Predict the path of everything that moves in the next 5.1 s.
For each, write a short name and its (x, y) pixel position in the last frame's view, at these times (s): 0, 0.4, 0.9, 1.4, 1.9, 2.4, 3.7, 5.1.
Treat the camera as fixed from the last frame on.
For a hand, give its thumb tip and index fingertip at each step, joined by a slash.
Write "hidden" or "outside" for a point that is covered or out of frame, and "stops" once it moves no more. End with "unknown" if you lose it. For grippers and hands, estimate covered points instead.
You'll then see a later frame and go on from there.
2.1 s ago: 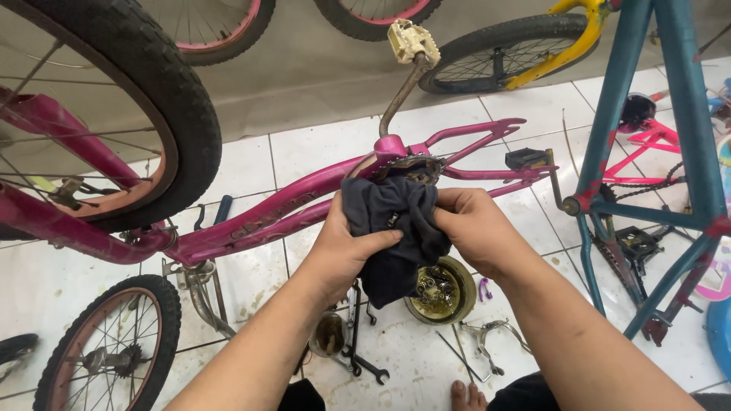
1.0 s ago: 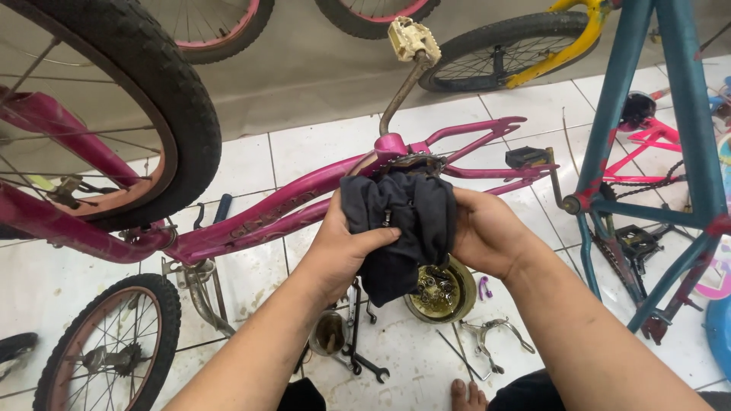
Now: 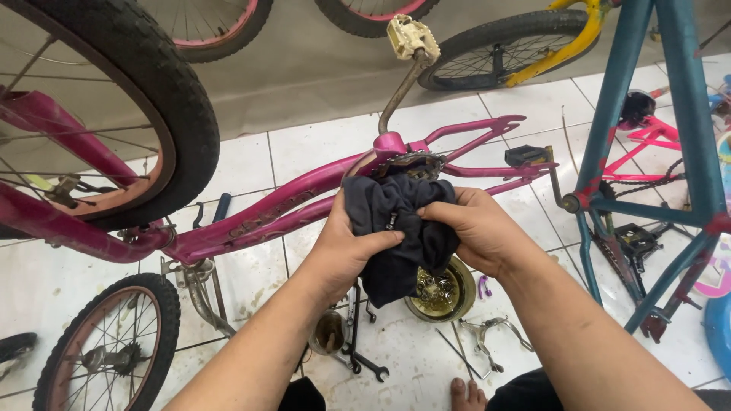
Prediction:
left hand: (401, 236)/(373, 188) (402, 240)/(379, 191) (397, 235)/(379, 196) (400, 234)/(379, 200) (400, 231)/(378, 200) (400, 232)/(376, 200) (385, 221)/(379, 196) (379, 217)/(373, 196)
right hand: (423, 216)/(421, 204) (418, 206)/(417, 204) (411, 205)/(415, 201) (420, 206)/(422, 195) (429, 218)/(423, 195) (415, 212)/(421, 196) (412, 227)/(399, 212) (423, 214)/(418, 200)

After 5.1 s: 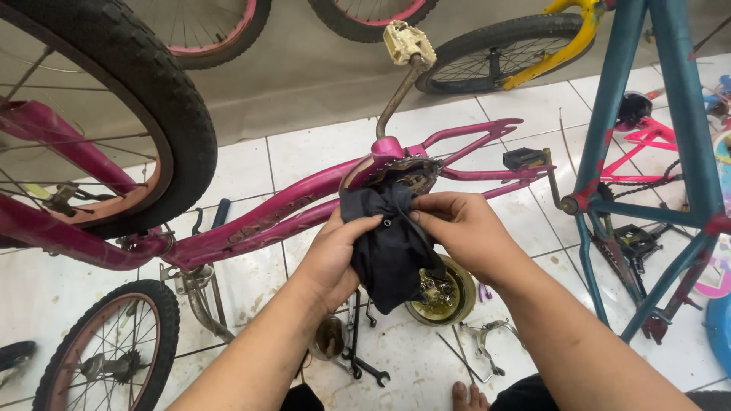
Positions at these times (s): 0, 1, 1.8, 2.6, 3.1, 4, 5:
right hand: (417, 217)/(412, 204) (409, 210)/(402, 195) (407, 225)/(408, 203) (402, 226)/(406, 207) (405, 223)/(408, 211) (419, 200)/(405, 199) (444, 188)/(430, 177)

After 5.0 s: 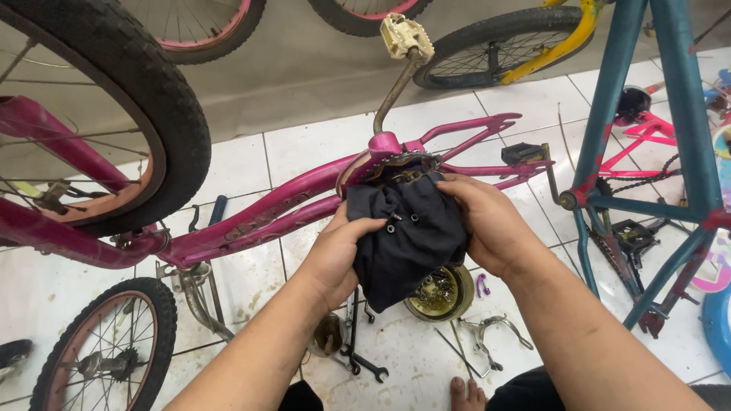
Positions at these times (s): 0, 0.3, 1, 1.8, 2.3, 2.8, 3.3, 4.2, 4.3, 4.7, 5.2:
dark navy cloth rag: (402, 237) (397, 242) (387, 248) (389, 246) (384, 238) (387, 238) (382, 238) (392, 242) stops
left hand: (381, 221)/(372, 196) (380, 220)/(374, 196) (379, 220)/(378, 198) (380, 219)/(378, 194) (376, 214)/(372, 187) (393, 222)/(376, 197) (401, 219)/(374, 198) (391, 225)/(378, 202) (391, 225)/(378, 202) (389, 229)/(376, 203) (392, 231)/(379, 203)
right hand: (447, 185)/(432, 174) (446, 200)/(420, 189) (406, 240)/(392, 215) (411, 234)/(394, 214) (402, 221)/(397, 207) (410, 221)/(400, 200) (403, 232)/(392, 219) (409, 223)/(404, 207) stops

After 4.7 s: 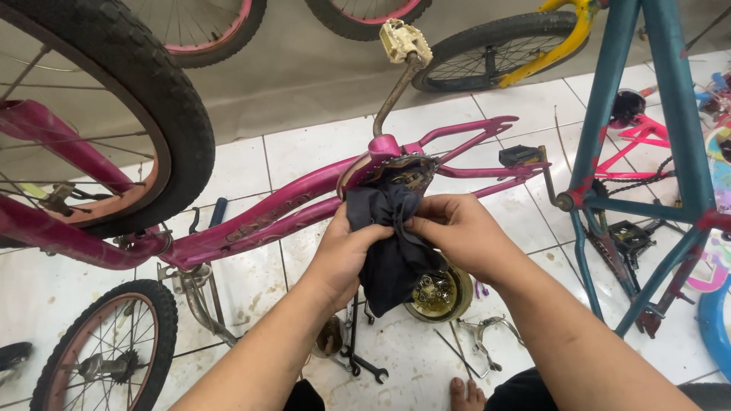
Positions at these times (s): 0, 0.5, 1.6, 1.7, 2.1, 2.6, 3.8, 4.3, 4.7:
left hand: (388, 230)/(376, 204) (391, 233)/(378, 205) (390, 232)/(376, 202) (388, 232)/(375, 203) (388, 234)/(374, 203) (372, 207)/(377, 196) (379, 223)/(374, 196) stops
right hand: (406, 226)/(404, 215) (407, 223)/(403, 211) (413, 211)/(407, 201) (411, 212)/(407, 200) (407, 223)/(406, 207) stops

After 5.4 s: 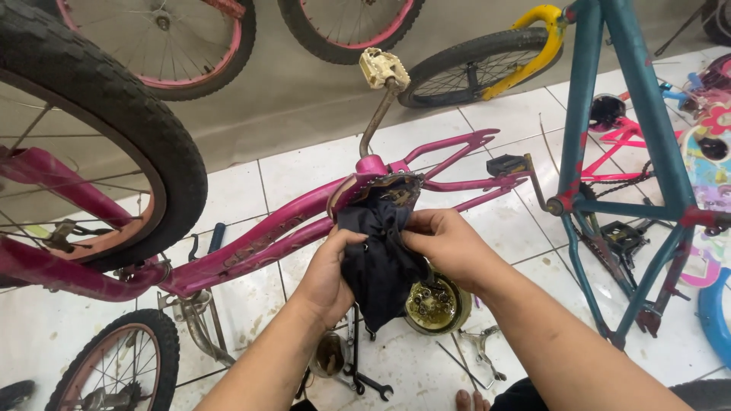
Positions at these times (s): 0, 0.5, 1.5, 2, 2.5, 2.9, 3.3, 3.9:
dark navy cloth rag: (378, 258) (385, 259) (397, 258) (396, 259) (389, 261) stops
small metal nuts: hidden (367, 241) (395, 232) (396, 233) (383, 240) (371, 248) hidden hidden
left hand: (362, 241)/(362, 215) (358, 234)/(374, 219) (368, 244)/(366, 217) (365, 248)/(377, 221) (356, 243)/(374, 224) (355, 237)/(371, 224) (351, 229)/(386, 224) (355, 226)/(391, 223)
right hand: (394, 241)/(387, 227) (404, 220)/(396, 215) (417, 216)/(414, 207) (417, 227)/(405, 205) (409, 229)/(398, 210) (390, 226)/(385, 228) (400, 258)/(387, 249) (403, 244)/(394, 246)

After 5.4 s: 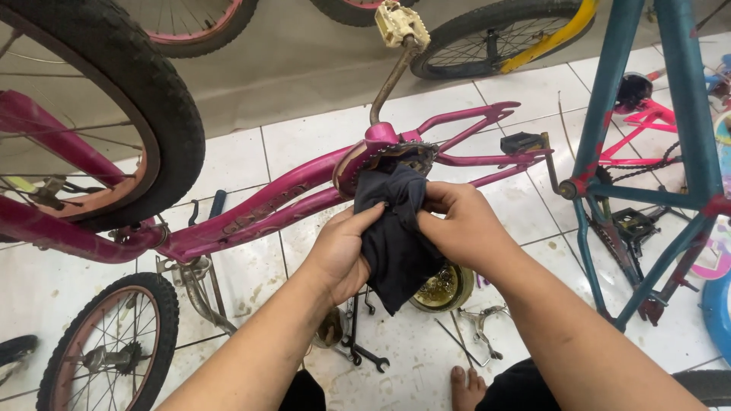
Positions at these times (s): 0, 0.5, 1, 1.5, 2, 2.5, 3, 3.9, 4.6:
dark navy cloth rag: (395, 235) (396, 237) (394, 235) (391, 235) (389, 238) (386, 241) (390, 240) (378, 247) (280, 322)
left hand: (376, 207)/(388, 201) (382, 201)/(387, 206) (387, 203)/(390, 207) (373, 203)/(387, 201) (371, 206)/(385, 203) (369, 207)/(388, 206) (369, 205)/(387, 205) (356, 206)/(385, 212) (232, 276)/(273, 267)
right hand: (413, 218)/(398, 198) (407, 211)/(400, 195) (401, 216)/(392, 201) (416, 212)/(393, 195) (414, 223)/(387, 205) (409, 222)/(392, 211) (402, 210)/(392, 204) (396, 231)/(379, 224) (284, 296)/(258, 291)

